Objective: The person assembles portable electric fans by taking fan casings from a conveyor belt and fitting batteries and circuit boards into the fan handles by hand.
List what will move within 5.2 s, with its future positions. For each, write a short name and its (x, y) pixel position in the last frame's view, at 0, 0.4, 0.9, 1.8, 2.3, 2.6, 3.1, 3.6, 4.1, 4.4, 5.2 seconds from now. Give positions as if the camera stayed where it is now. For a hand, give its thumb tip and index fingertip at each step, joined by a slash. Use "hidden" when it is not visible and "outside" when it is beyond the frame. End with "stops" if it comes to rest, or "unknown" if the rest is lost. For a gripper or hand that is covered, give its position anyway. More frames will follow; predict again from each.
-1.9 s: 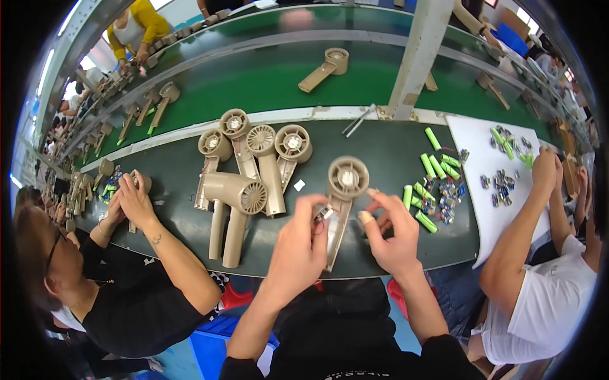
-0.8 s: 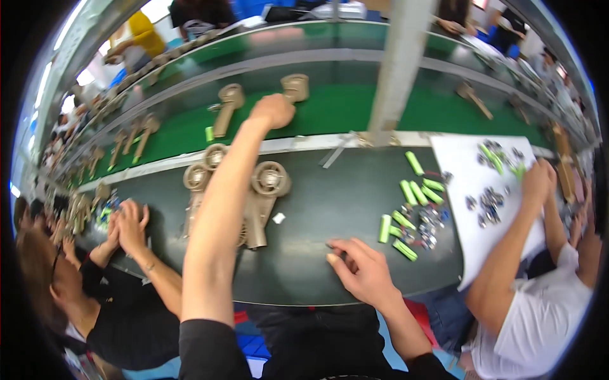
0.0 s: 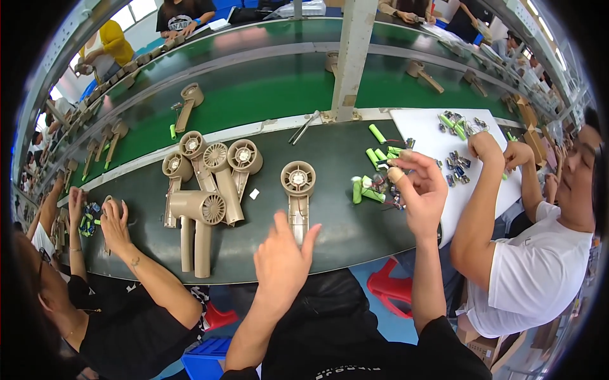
tan fan casing: (299, 197) (293, 197) (293, 197) (293, 197) (293, 197) (295, 198) (289, 198) (284, 198) (280, 199) (278, 199) (194, 92)
green battery with wired circuit board: (381, 176) (354, 188) (249, 207) (275, 227) (280, 212) (272, 215) (278, 219) (283, 213) (283, 214) (284, 213) (188, 97)
left hand: (310, 227)/(282, 218) (309, 206)/(304, 189) (255, 208)/(263, 205) (291, 220)/(286, 219) (284, 220)/(284, 205) (283, 224)/(278, 213) (288, 223)/(286, 207) (288, 223)/(285, 206) (287, 225)/(286, 208) (289, 227)/(287, 207) (203, 110)/(193, 101)
right hand: (388, 172)/(396, 153) (368, 175)/(375, 151) (327, 206)/(321, 190) (305, 210)/(297, 200) (300, 216)/(301, 211) (301, 215)/(302, 208) (300, 213)/(301, 208) (301, 212)/(301, 206) (302, 214)/(300, 208) (302, 213)/(300, 207) (308, 221)/(303, 205)

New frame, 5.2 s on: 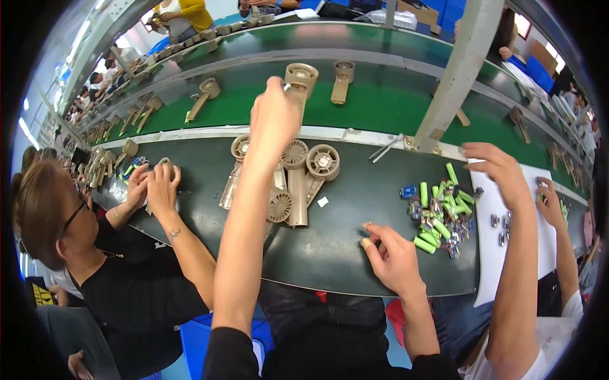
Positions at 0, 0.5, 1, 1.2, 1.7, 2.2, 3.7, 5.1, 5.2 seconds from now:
tan fan casing: (299, 87) (288, 82) (270, 88) stops
tan fan casing: (343, 79) (343, 79) (341, 78) (371, 103) (371, 219) (367, 220) (367, 220) (368, 227) (368, 227)
green battery with wired circuit board: (286, 88) (272, 101) (258, 114) stops
green battery with wired circuit board: hidden hidden hidden hidden (429, 201) (418, 208) hidden (352, 237) (353, 237)
left hand: (291, 102)/(281, 89) (287, 80)/(269, 72) (342, 93)/(333, 91) (368, 141)/(350, 129) (369, 258)/(347, 246) (369, 266)/(345, 239) (346, 244)/(350, 233) (346, 246)/(352, 223) (346, 246)/(353, 223)
right hand: (368, 243)/(368, 227) (365, 245)/(367, 233) (366, 244)/(367, 233) (370, 245)/(371, 233) (423, 201)/(426, 187) (420, 209)/(428, 192) (380, 243)/(379, 233) (363, 240)/(364, 229) (364, 239)/(364, 230)

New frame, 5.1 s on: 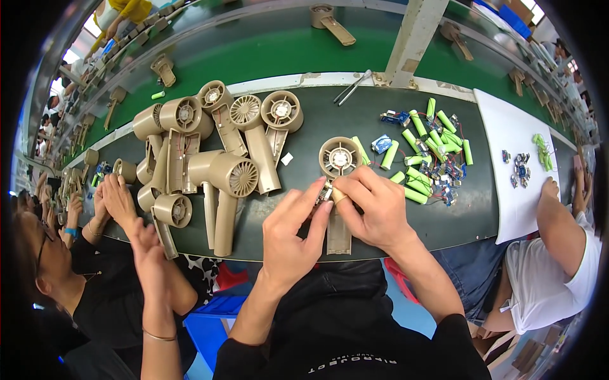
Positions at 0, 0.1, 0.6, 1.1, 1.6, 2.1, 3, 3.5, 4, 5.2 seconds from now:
tan fan casing: (340, 180) (339, 181) (338, 182) (337, 176) (237, 17) (228, 26) stops
tan fan casing: (330, 23) (330, 23) (330, 23) (330, 23) (330, 23) (330, 23) (341, 154) (338, 198) (340, 207) (338, 196)
green battery with wired circuit board: (324, 194) (326, 194) (330, 193) (329, 190) (225, 5) (194, 72) stops
green battery with wired circuit board: hidden hidden hidden hidden hidden hidden (428, 137) (426, 167) (411, 190) hidden
left hand: (320, 205)/(321, 178) (320, 206)/(323, 178) (325, 208)/(327, 179) (328, 206)/(322, 173) (242, 26)/(222, 20) (282, 15)/(258, 9) (346, 155)/(326, 93) (341, 197)/(318, 151) (341, 196)/(342, 158) (318, 224)/(317, 202)
right hand: (338, 195)/(337, 183) (339, 194)/(337, 183) (344, 193)/(341, 185) (349, 185)/(348, 166) (350, 189)/(350, 163) (353, 192)/(351, 175) (417, 146)/(418, 131) (419, 174)/(422, 158) (424, 175)/(424, 137) (338, 215)/(335, 208)

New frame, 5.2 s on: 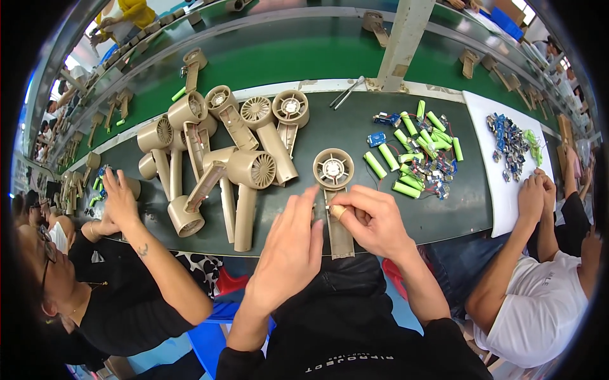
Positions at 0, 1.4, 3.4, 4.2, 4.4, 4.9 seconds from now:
tan fan casing: (336, 191) (330, 187) (136, 91) stops
tan fan casing: (376, 27) (376, 27) (345, 70) (330, 178) stops
green battery with wired circuit board: hidden (323, 206) (126, 114) stops
green battery with wired circuit board: hidden hidden (383, 201) (351, 237) (296, 225) (315, 204)
left hand: (317, 218)/(316, 196) (316, 219)/(322, 195) (325, 97)/(311, 107) (346, 242)/(346, 209) (292, 222)/(302, 200) (338, 194)/(336, 188)
right hand: (336, 211)/(333, 204) (335, 203)/(333, 198) (380, 215)/(388, 201) (362, 242)/(361, 220) (368, 206)/(362, 191) (348, 201)/(345, 186)

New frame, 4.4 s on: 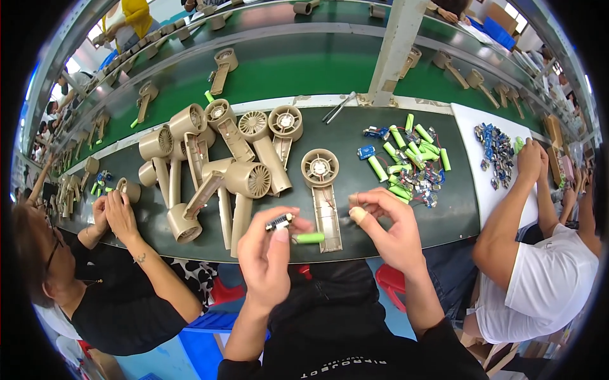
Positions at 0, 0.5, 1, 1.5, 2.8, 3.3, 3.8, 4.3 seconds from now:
tan fan casing: (323, 190) (323, 190) (323, 192) (322, 194) (323, 196) (274, 39) (227, 74) (227, 74)
tan fan casing: (411, 60) (411, 60) (411, 60) (411, 60) (411, 60) (411, 60) (411, 60) (342, 42)
green battery with wired circuit board: (290, 228) (307, 212) (301, 219) (306, 216) (308, 213) (263, 51) (217, 90) (217, 90)
left hand: (286, 228)/(296, 207) (330, 203)/(328, 198) (299, 210)/(302, 188) (307, 219)/(303, 198) (319, 229)/(304, 196) (263, 61)/(258, 53) (253, 58)/(245, 48) (327, 65)/(318, 66)
right hand: (358, 215)/(352, 201) (339, 211)/(337, 196) (327, 203)/(325, 194) (322, 211)/(321, 203) (332, 209)/(331, 197) (347, 204)/(350, 183) (336, 215)/(336, 198) (348, 199)/(350, 185)

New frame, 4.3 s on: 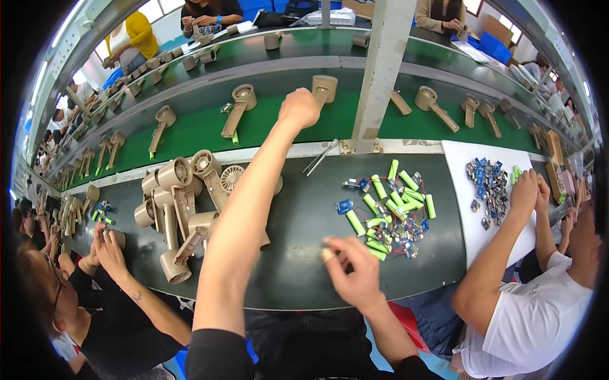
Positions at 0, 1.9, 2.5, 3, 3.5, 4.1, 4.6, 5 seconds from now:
tan fan casing: (321, 94) (311, 244) (314, 244) (313, 245) (313, 247) (310, 247) (311, 252) (311, 253)
green battery with wired circuit board: hidden (293, 270) (286, 259) (302, 254) (303, 254) (304, 256) (303, 257) (305, 261)
left hand: (316, 108)/(308, 107) (309, 267)/(303, 264) (292, 263)/(290, 245) (298, 263)/(299, 243) (295, 261)/(298, 242) (297, 264)/(303, 246) (294, 265)/(299, 249) (295, 268)/(302, 251)
right hand: (328, 253)/(329, 240) (323, 261)/(317, 251) (310, 259)/(311, 253) (309, 256)/(311, 253) (309, 256)/(312, 251) (313, 255)/(312, 251) stops

